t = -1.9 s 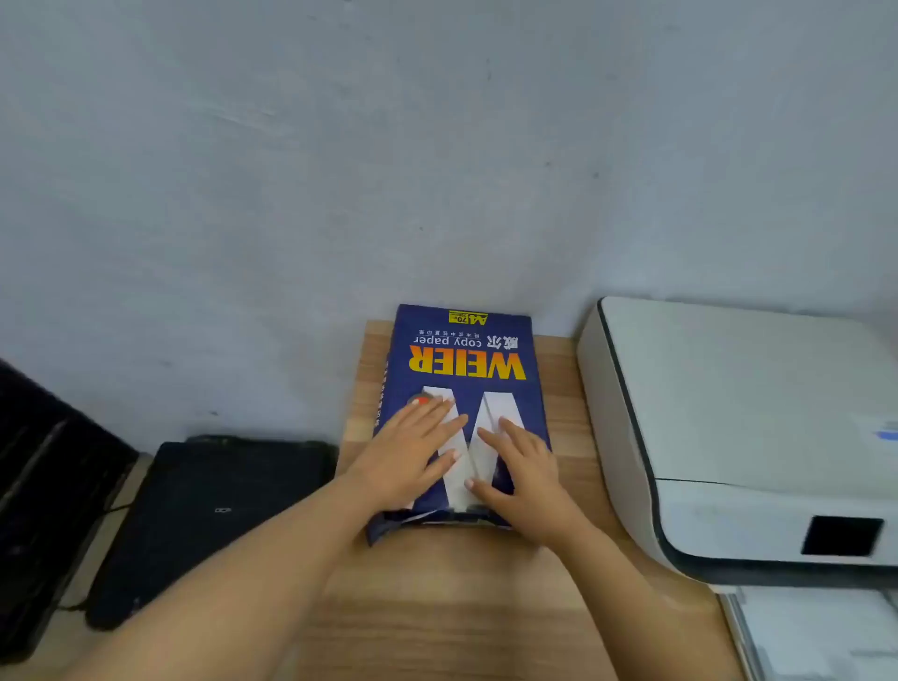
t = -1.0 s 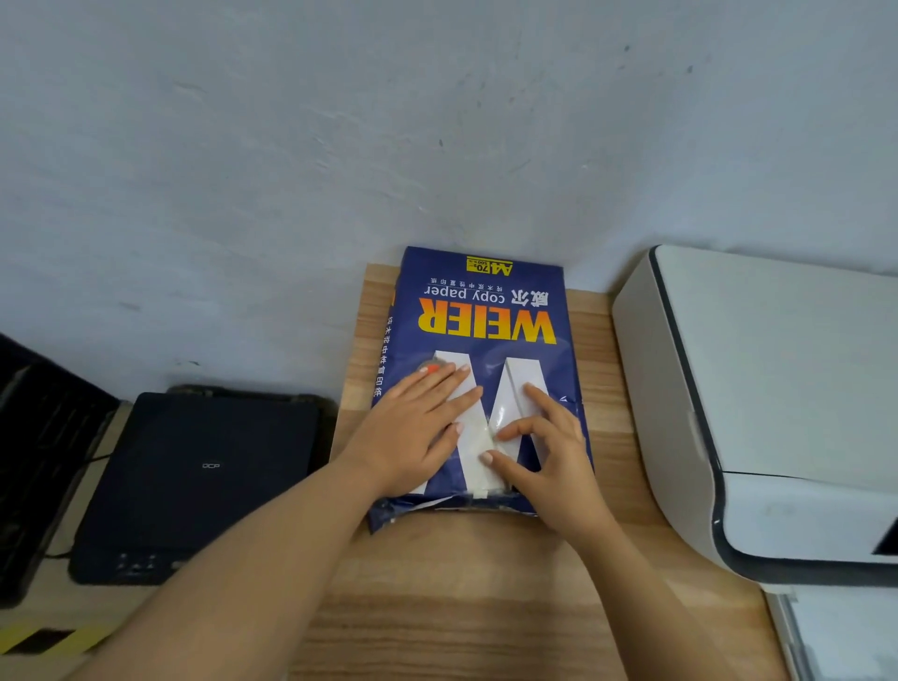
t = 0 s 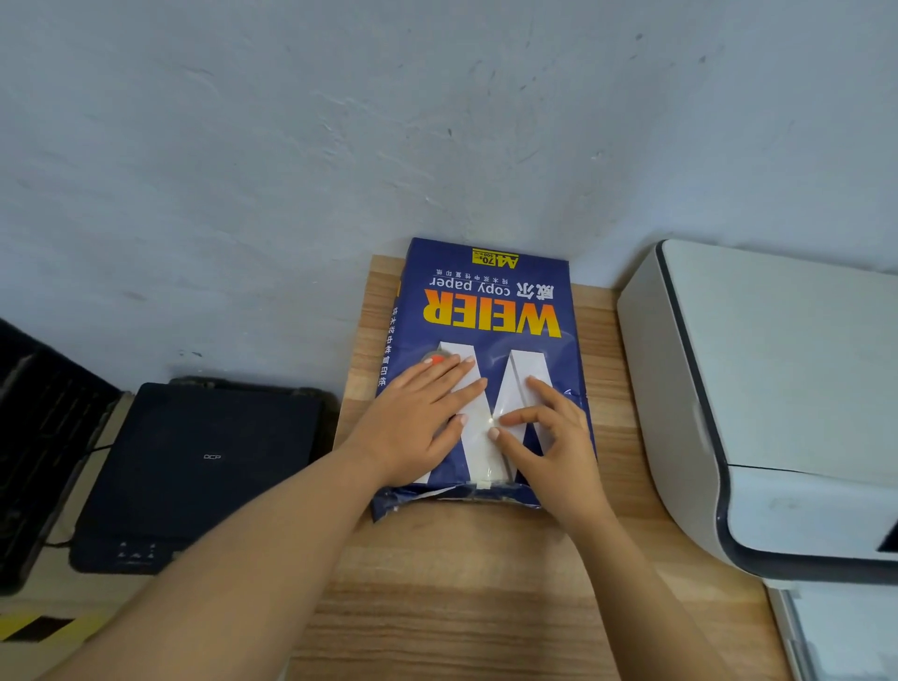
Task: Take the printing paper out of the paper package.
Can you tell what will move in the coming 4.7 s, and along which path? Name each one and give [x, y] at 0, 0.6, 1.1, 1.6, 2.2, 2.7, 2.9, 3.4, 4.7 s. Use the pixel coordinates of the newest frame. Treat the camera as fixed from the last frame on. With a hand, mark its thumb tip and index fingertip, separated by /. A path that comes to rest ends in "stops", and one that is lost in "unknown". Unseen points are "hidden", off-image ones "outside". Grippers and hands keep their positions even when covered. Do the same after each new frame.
blue copy paper package: [485, 369] [485, 370] [491, 374] [495, 378] [508, 394] [514, 410] [513, 409] [517, 414] [517, 423]
left hand: [467, 410]/[486, 368] [466, 403]/[486, 364] [468, 410]/[486, 367] [471, 414]/[485, 369] [473, 421]/[480, 383] [489, 528]/[488, 438] [490, 529]/[489, 439] [483, 463]/[486, 444] [485, 480]/[484, 434]
right hand: [494, 433]/[501, 415] [498, 440]/[497, 436] [501, 489]/[502, 485] [516, 503]/[515, 499] [529, 557]/[532, 549] [546, 525]/[541, 491] [547, 507]/[544, 488] [542, 496]/[536, 489] [524, 487]/[516, 475]

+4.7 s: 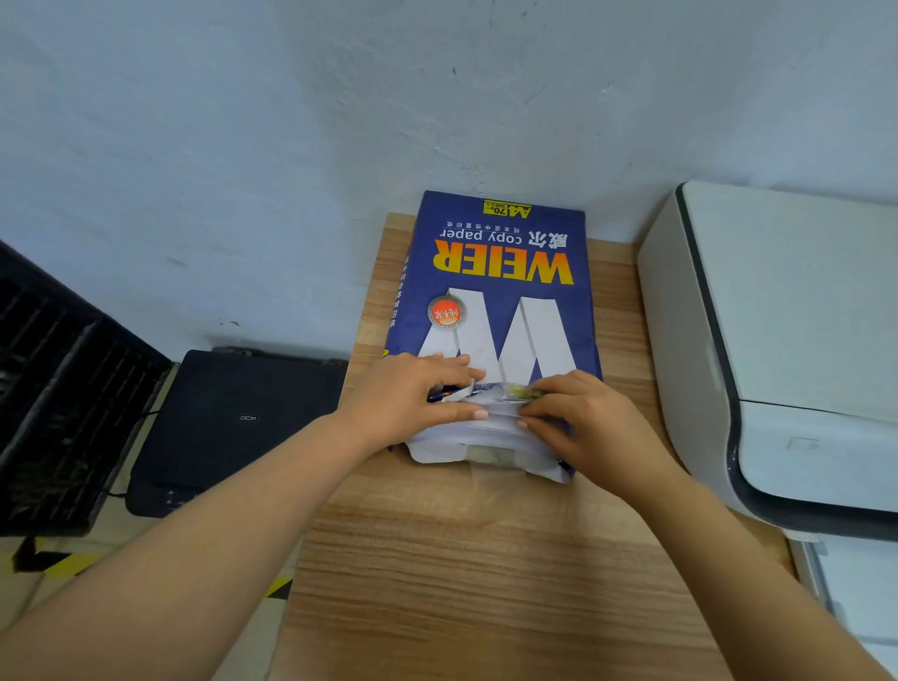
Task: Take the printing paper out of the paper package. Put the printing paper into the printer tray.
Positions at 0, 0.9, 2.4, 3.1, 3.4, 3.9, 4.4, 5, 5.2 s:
white printing paper sheets: [494, 428] [498, 511] [558, 608] [533, 468] [539, 511] [539, 493] [620, 497] outside outside
left hand: [484, 411]/[489, 374] [456, 564]/[472, 539] [411, 537]/[426, 507] [402, 484]/[405, 420] [380, 521]/[398, 481] [381, 488]/[411, 478] [468, 412]/[485, 351] [841, 547]/outside outside
right hand: [526, 425]/[519, 415] [566, 549]/[558, 540] [743, 616]/[693, 586] [654, 569]/[657, 567] [675, 578]/[671, 574] [686, 543]/[681, 541] [826, 527]/[799, 465] outside outside

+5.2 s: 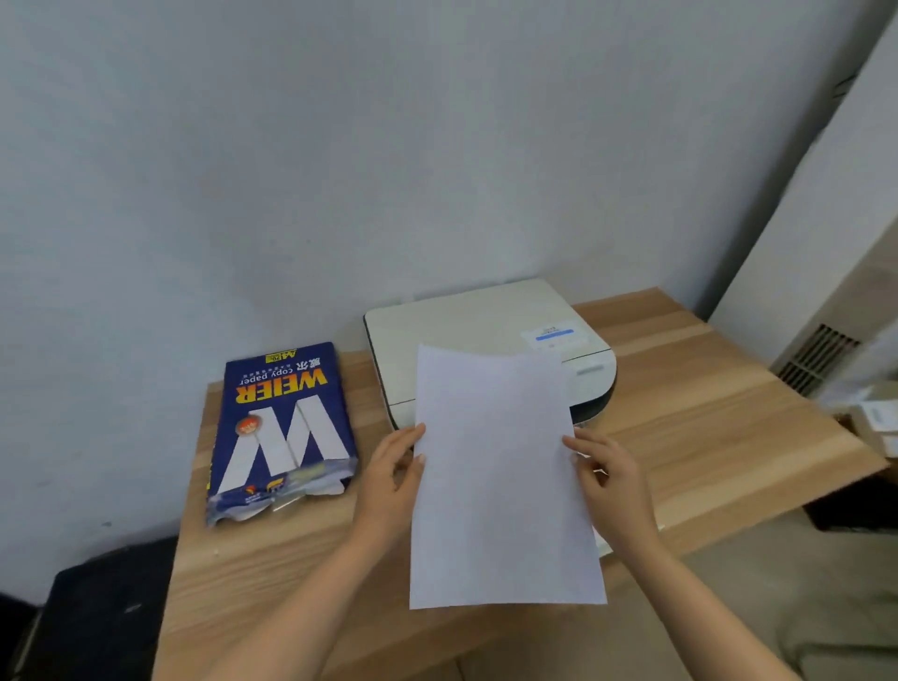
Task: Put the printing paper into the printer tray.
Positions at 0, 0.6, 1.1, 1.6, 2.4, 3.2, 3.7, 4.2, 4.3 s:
white printing paper sheets: [500, 470] [612, 474] [599, 480] [598, 535] [582, 522] [582, 515] [580, 508] [573, 495] [571, 491]
left hand: [423, 456]/[426, 426] [537, 463]/[529, 433] [531, 470]/[517, 442] [541, 545]/[521, 520] [522, 539]/[504, 521] [520, 531]/[505, 510] [515, 522]/[498, 506] [514, 510]/[501, 485] [511, 508]/[494, 483]
right hand: [580, 460]/[562, 438] [683, 452]/[664, 433] [660, 452]/[643, 432] [652, 501]/[633, 488] [650, 496]/[628, 486] [647, 490]/[625, 477] [641, 478]/[620, 466] [625, 467]/[611, 454] [623, 467]/[609, 450]

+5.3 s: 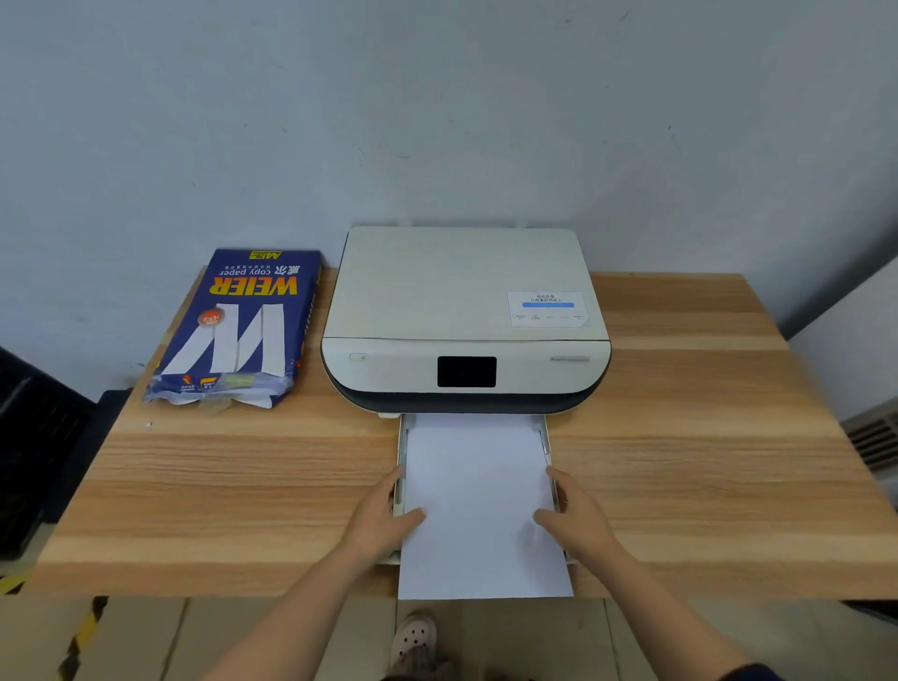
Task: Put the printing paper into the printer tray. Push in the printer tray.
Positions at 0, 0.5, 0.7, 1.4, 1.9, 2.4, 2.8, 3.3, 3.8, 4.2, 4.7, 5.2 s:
white printing paper sheets: [480, 486] [475, 485] [475, 474] stops
left hand: [429, 511]/[407, 466] [452, 609]/[435, 490] [448, 579]/[425, 482] [445, 547]/[409, 469] [444, 549]/[408, 467] [441, 541]/[401, 467] [441, 544]/[400, 465] [437, 535]/[400, 466] [430, 517]/[402, 471] [409, 476]/[390, 464] [402, 462]/[398, 456] [408, 473]/[400, 449]
right hand: [539, 515]/[545, 472] [506, 610]/[510, 502] [506, 578]/[515, 494] [508, 543]/[526, 482] [509, 535]/[526, 484] [511, 543]/[525, 481] [512, 543]/[526, 482] [514, 536]/[528, 481] [526, 506]/[544, 492] [544, 474]/[551, 476] [547, 462]/[548, 462] [550, 477]/[552, 457]

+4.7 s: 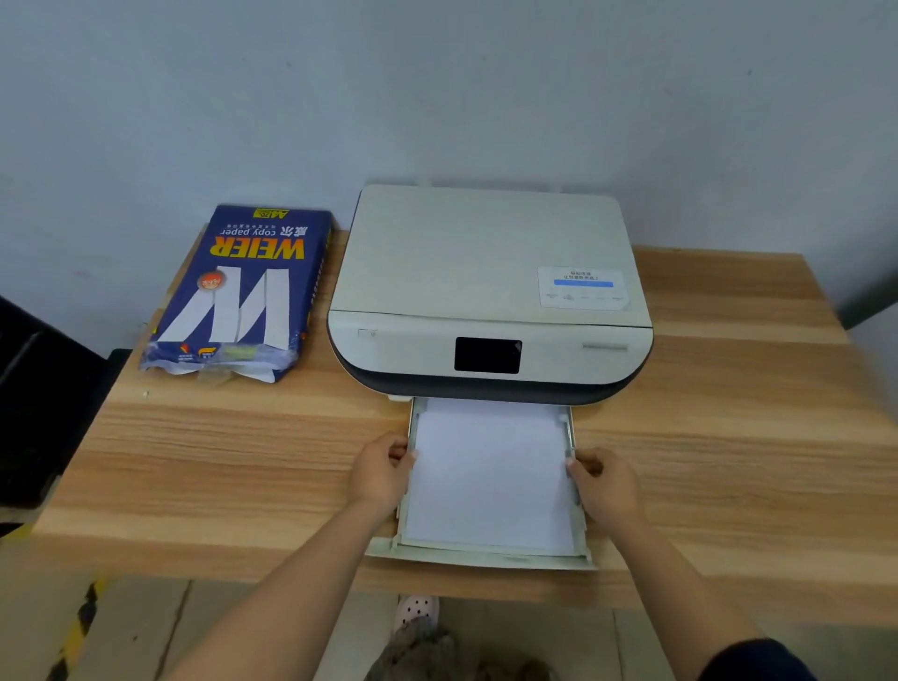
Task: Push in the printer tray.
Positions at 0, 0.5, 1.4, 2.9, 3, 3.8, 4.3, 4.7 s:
left hand: [412, 449]/[409, 442] [419, 463]/[411, 435] [423, 484]/[412, 439] [431, 486]/[414, 440] [431, 486]/[415, 441] [449, 507]/[413, 440] [447, 563]/[411, 453] [450, 537]/[419, 442]
right hand: [571, 459]/[572, 457] [574, 475]/[577, 453] [569, 480]/[574, 452] [542, 504]/[568, 454] [542, 500]/[567, 453] [542, 495]/[569, 451] [542, 572]/[559, 477] [541, 543]/[559, 470]

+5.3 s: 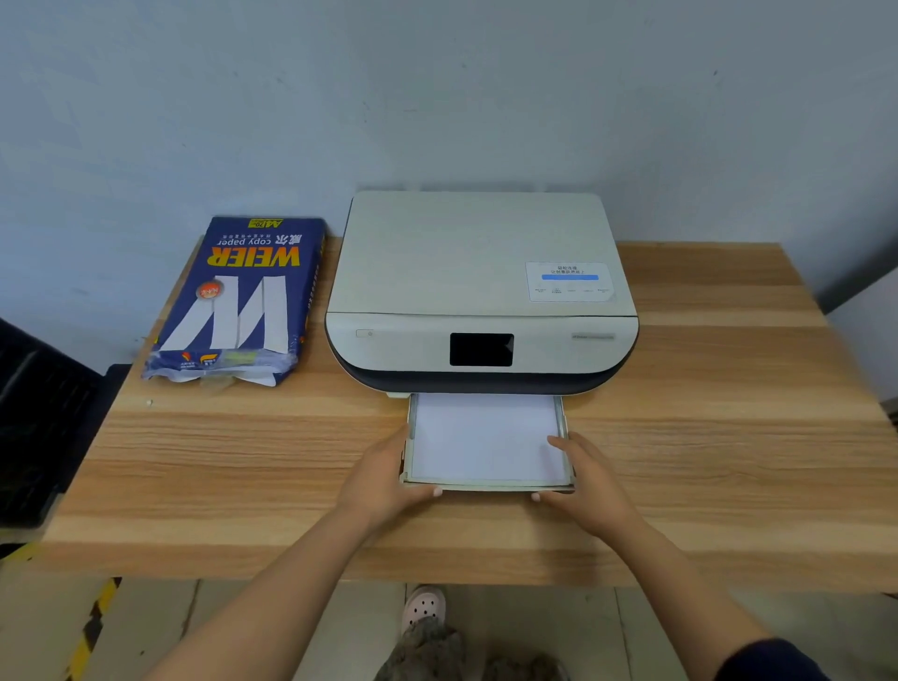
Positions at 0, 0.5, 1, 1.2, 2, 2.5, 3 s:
white printing paper sheets: [487, 427] [488, 424] [487, 412] [487, 407] [487, 404] hidden hidden
printer paper tray: [487, 438] [488, 436] [487, 422] [487, 414] [486, 410] [480, 396] [477, 396]
left hand: [447, 493]/[430, 428] [448, 533]/[439, 472] [449, 489]/[437, 432] [453, 470]/[436, 417] [451, 450]/[432, 414] [451, 424]/[432, 391] [452, 413]/[442, 397]
right hand: [533, 496]/[550, 437] [528, 535]/[521, 492] [530, 486]/[520, 436] [530, 474]/[521, 421] [515, 448]/[522, 427] [512, 427]/[518, 402] [517, 426]/[521, 399]

